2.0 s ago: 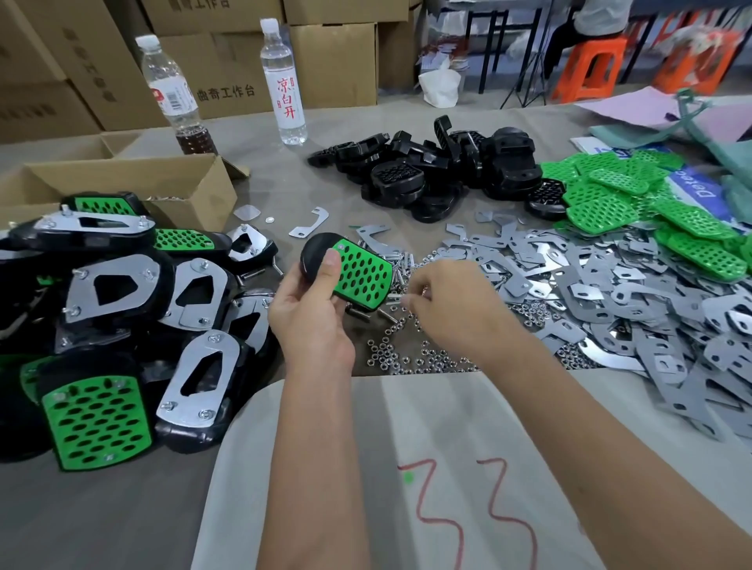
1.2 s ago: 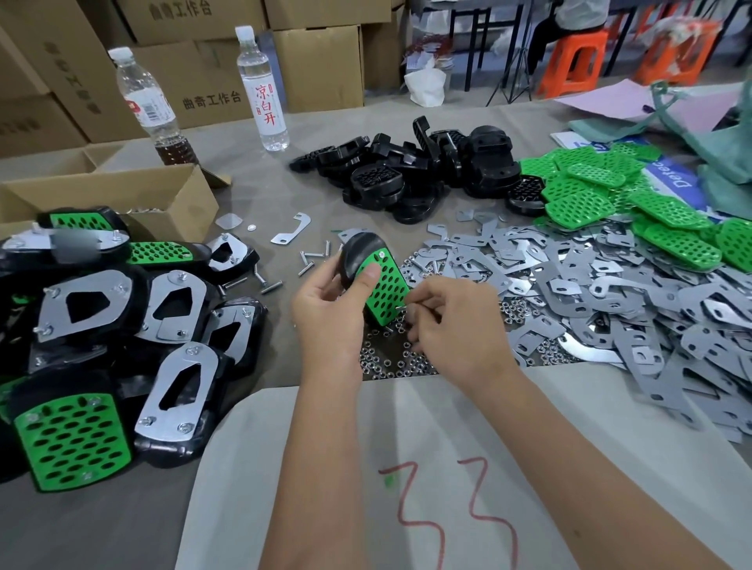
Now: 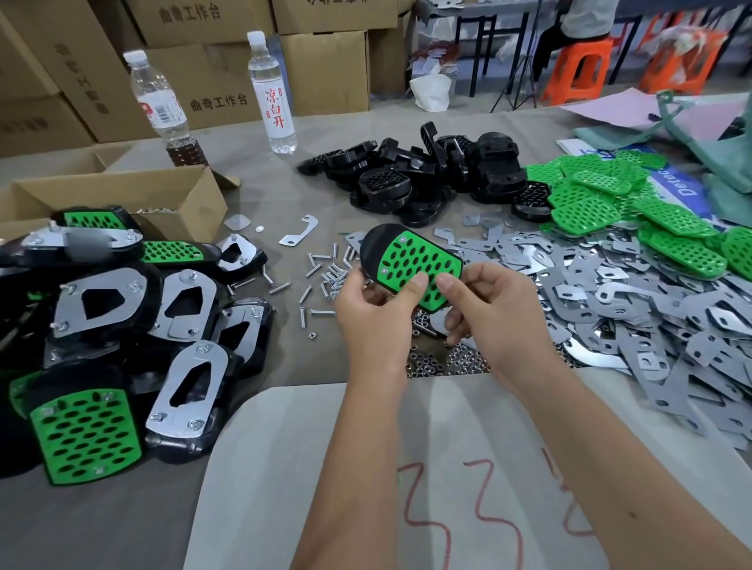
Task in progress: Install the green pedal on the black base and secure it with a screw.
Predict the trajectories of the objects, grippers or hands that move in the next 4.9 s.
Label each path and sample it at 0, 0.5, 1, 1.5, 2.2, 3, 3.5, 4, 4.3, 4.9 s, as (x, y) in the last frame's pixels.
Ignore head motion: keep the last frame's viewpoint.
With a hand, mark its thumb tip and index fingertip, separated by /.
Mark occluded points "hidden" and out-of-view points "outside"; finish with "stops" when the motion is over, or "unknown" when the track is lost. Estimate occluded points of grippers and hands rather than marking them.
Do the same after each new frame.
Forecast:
black base with green pedal: (409, 266) (408, 267) (370, 291) (419, 267) (473, 278) (579, 285) (480, 285) (438, 279) (440, 278) (452, 287)
hook-shaped metal plate: hidden hidden hidden hidden hidden (717, 314) (590, 270) (468, 281) (467, 286) (474, 297)
left hand: (422, 280)/(402, 266) (414, 252)/(409, 262) (385, 300)/(390, 274) (429, 280)/(424, 266) (490, 289)/(470, 264) (593, 300)/(573, 270) (488, 302)/(477, 264) (455, 291)/(443, 269) (454, 294)/(443, 271) (453, 306)/(454, 278)
right hand: (439, 279)/(446, 291) (437, 291)/(443, 281) (501, 274)/(501, 277) (447, 289)/(447, 291) (511, 283)/(548, 294) (692, 303)/(706, 292) (602, 199)/(603, 243) (470, 286)/(476, 261) (463, 291)/(477, 271) (468, 284)/(488, 300)

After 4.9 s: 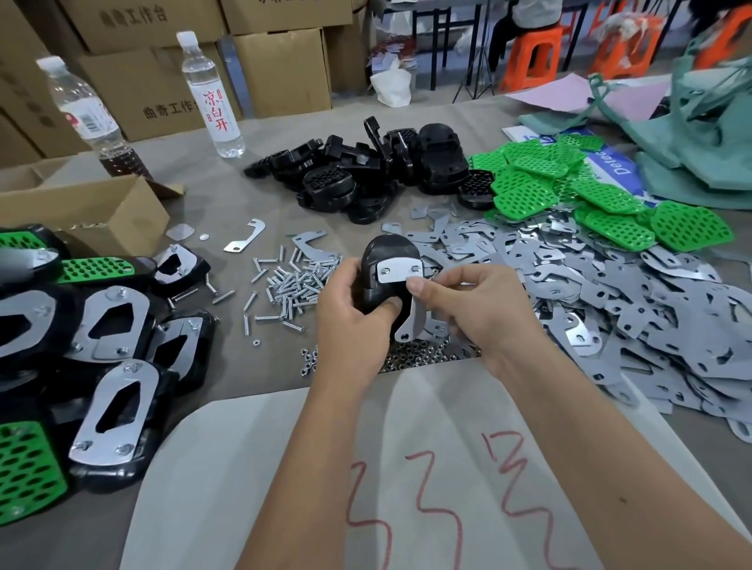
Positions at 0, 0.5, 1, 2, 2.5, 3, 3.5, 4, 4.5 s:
black base with green pedal: (391, 282) (394, 288) (395, 283) (397, 287) (400, 279) (405, 277) (407, 274) (415, 272) (429, 273)
hook-shaped metal plate: (412, 290) (414, 290) (416, 284) (414, 279) (414, 268) (417, 264) (418, 261) (426, 258) (440, 258)
left hand: (395, 300)/(392, 272) (408, 301)/(400, 269) (412, 301)/(403, 262) (411, 311)/(409, 271) (420, 307)/(412, 264) (418, 305)/(415, 260) (425, 296)/(416, 264) (424, 302)/(420, 305) (442, 303)/(439, 297)
right hand: (405, 278)/(428, 291) (408, 276)/(414, 306) (414, 270)/(425, 305) (414, 264)/(429, 302) (417, 258)/(425, 298) (422, 254)/(451, 300) (433, 250)/(434, 290) (444, 247)/(447, 288) (460, 253)/(456, 288)

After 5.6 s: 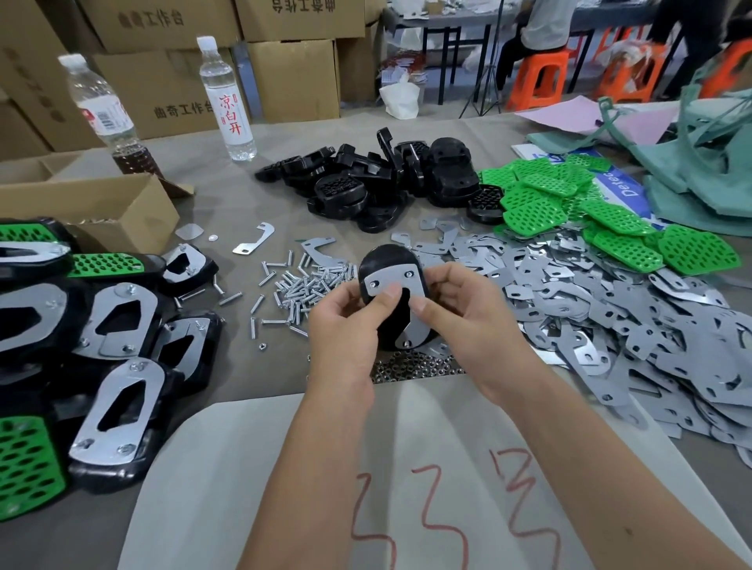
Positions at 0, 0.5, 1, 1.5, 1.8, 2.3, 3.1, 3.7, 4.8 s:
black base with green pedal: (396, 297) (407, 301) (402, 304) (532, 250) (590, 251) (506, 260) (415, 300) (312, 278) (388, 320)
hook-shaped metal plate: (414, 294) (423, 301) (421, 304) (546, 243) (609, 245) (521, 253) (432, 293) (330, 270) (406, 319)
hook-shaped metal plate: hidden hidden hidden hidden hidden (428, 265) (399, 313) (305, 291) (371, 338)
small steel nut: hidden hidden hidden hidden hidden hidden hidden (399, 356) (408, 297)
left hand: (399, 287)/(394, 287) (409, 292)/(395, 287) (405, 298)/(380, 302) (457, 294)/(454, 282) (533, 291)/(490, 270) (427, 276)/(416, 258) (395, 294)/(370, 300) (307, 267)/(296, 282) (395, 299)/(380, 312)
right hand: (413, 301)/(411, 285) (412, 297)/(408, 282) (409, 298)/(408, 289) (542, 241)/(553, 244) (605, 244)/(619, 251) (511, 247)/(525, 243) (419, 290)/(433, 286) (392, 359)/(398, 346) (412, 296)/(409, 294)

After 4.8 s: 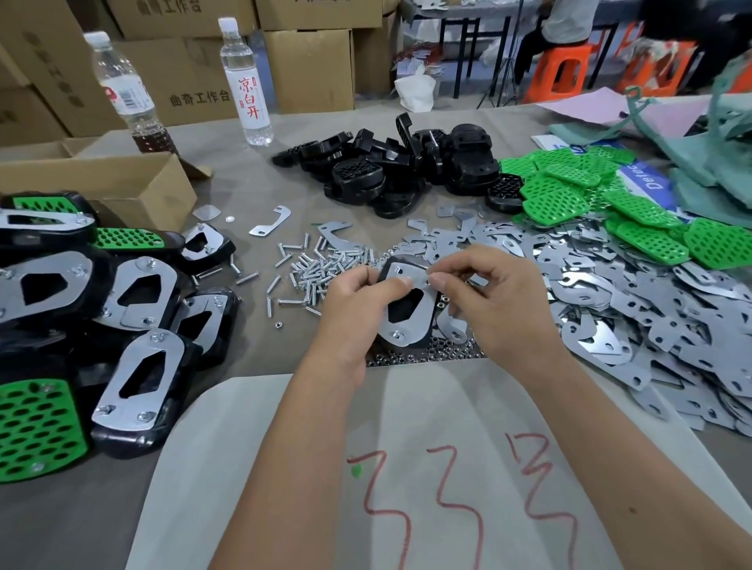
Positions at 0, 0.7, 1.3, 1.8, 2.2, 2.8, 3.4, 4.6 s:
black base with green pedal: (405, 302) (408, 303) (407, 303) (405, 302) (399, 298) (352, 279) (378, 283) (381, 281)
hook-shaped metal plate: (424, 302) (427, 304) (426, 304) (424, 309) (418, 297) (370, 275) (398, 277) (404, 274)
hook-shaped metal plate: (388, 320) (391, 323) (389, 324) (390, 323) (386, 319) (339, 296) (371, 298) (375, 293)
small steel nut: (428, 279) (430, 278) (429, 278) (422, 277) (418, 272) (362, 247) (387, 255) (381, 253)
small steel nut: hidden hidden hidden hidden hidden (396, 340) (417, 282) (401, 299)
left hand: (414, 282)/(397, 295) (412, 281)/(397, 283) (417, 284)/(397, 287) (414, 280)/(396, 284) (401, 277)/(386, 282) (353, 257)/(340, 262) (379, 262)/(364, 276) (382, 269)/(369, 278)
right hand: (431, 279)/(429, 275) (431, 280)/(433, 279) (432, 287)/(430, 277) (421, 291)/(422, 270) (451, 244)/(433, 286) (395, 346)/(391, 335) (416, 293)/(418, 277) (398, 299)/(411, 299)

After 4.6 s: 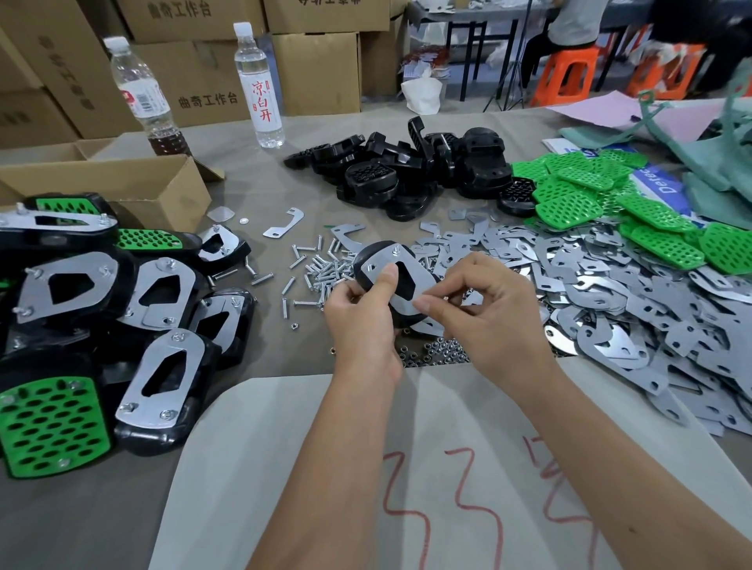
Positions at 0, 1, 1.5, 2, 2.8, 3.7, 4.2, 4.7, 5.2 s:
black base with green pedal: (396, 283) (379, 280) (377, 280) (370, 279) (422, 312) (427, 329) (427, 333) (431, 333) (424, 321)
hook-shaped metal plate: (418, 276) (399, 271) (397, 270) (390, 271) (443, 317) (447, 335) (448, 339) (453, 338) (443, 325)
hook-shaped metal plate: (390, 295) (378, 294) (379, 296) (371, 294) (401, 328) (400, 335) (401, 339) (405, 342) (398, 328)
small steel nut: (396, 255) (375, 254) (371, 254) (365, 253) (452, 308) (460, 326) (461, 331) (466, 331) (454, 314)
small steel nut: (417, 301) (412, 298) (408, 294) (402, 298) (398, 339) (396, 348) (399, 352) (404, 354) (395, 342)
small steel nut: hidden hidden hidden hidden (450, 274) (433, 291) (436, 298) (439, 296) (435, 285)
left hand: (397, 271)/(384, 280) (373, 270)/(357, 298) (373, 267)/(359, 293) (367, 267)/(351, 294) (423, 286)/(426, 298) (430, 293)/(427, 300) (427, 299)/(427, 307) (435, 300)/(441, 312) (414, 289)/(420, 295)
right hand: (415, 301)/(428, 301) (421, 298)/(446, 321) (433, 279)/(424, 319) (429, 293)/(444, 328) (448, 287)/(453, 265) (435, 298)/(434, 283) (433, 307)/(439, 295) (434, 304)/(449, 301) (455, 270)/(440, 287)

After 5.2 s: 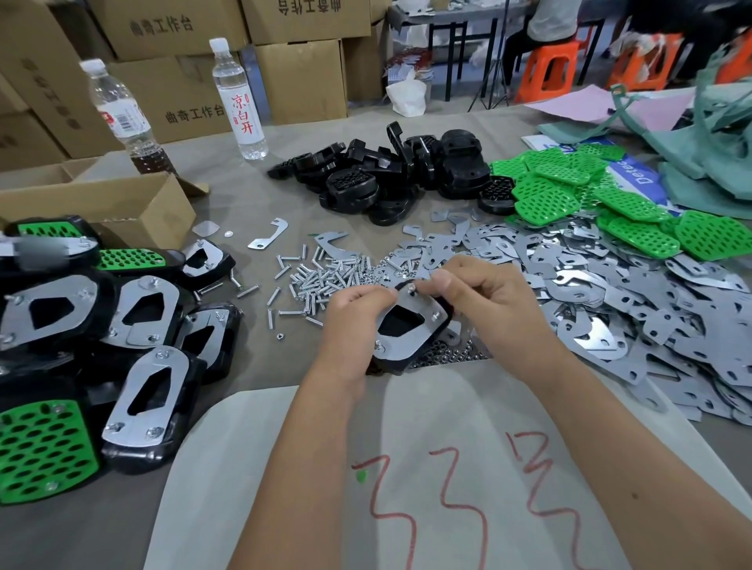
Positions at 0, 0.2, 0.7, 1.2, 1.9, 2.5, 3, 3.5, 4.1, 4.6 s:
black base with green pedal: (407, 324) (405, 320) (407, 319) (407, 318) (417, 321) (411, 327) (416, 329) (406, 315) (387, 291) (379, 282)
hook-shaped metal plate: (425, 328) (424, 324) (425, 322) (424, 321) (434, 333) (427, 338) (429, 342) (423, 317) (397, 273) (396, 272)
hook-shaped metal plate: (382, 333) (380, 329) (381, 328) (382, 328) (400, 329) (395, 335) (403, 342) (390, 323) (381, 299) (383, 294)
small steel nut: (380, 347) (379, 343) (381, 342) (384, 342) (408, 347) (406, 349) (411, 353) (403, 341) (400, 313) hidden
left hand: (395, 294)/(401, 299) (392, 290)/(398, 297) (389, 289)/(392, 294) (390, 289)/(394, 298) (413, 289)/(402, 311) (402, 297)/(382, 312) (404, 297)/(390, 321) (392, 286)/(377, 309) (372, 271)/(371, 294) (365, 270)/(361, 281)
right hand: (432, 273)/(419, 291) (439, 262)/(413, 257) (449, 250)/(417, 286) (448, 249)/(417, 276) (423, 282)/(423, 281) (415, 283)/(422, 290) (416, 281)/(427, 291) (426, 288)/(435, 300) (400, 306)/(410, 313) (406, 287)/(422, 318)

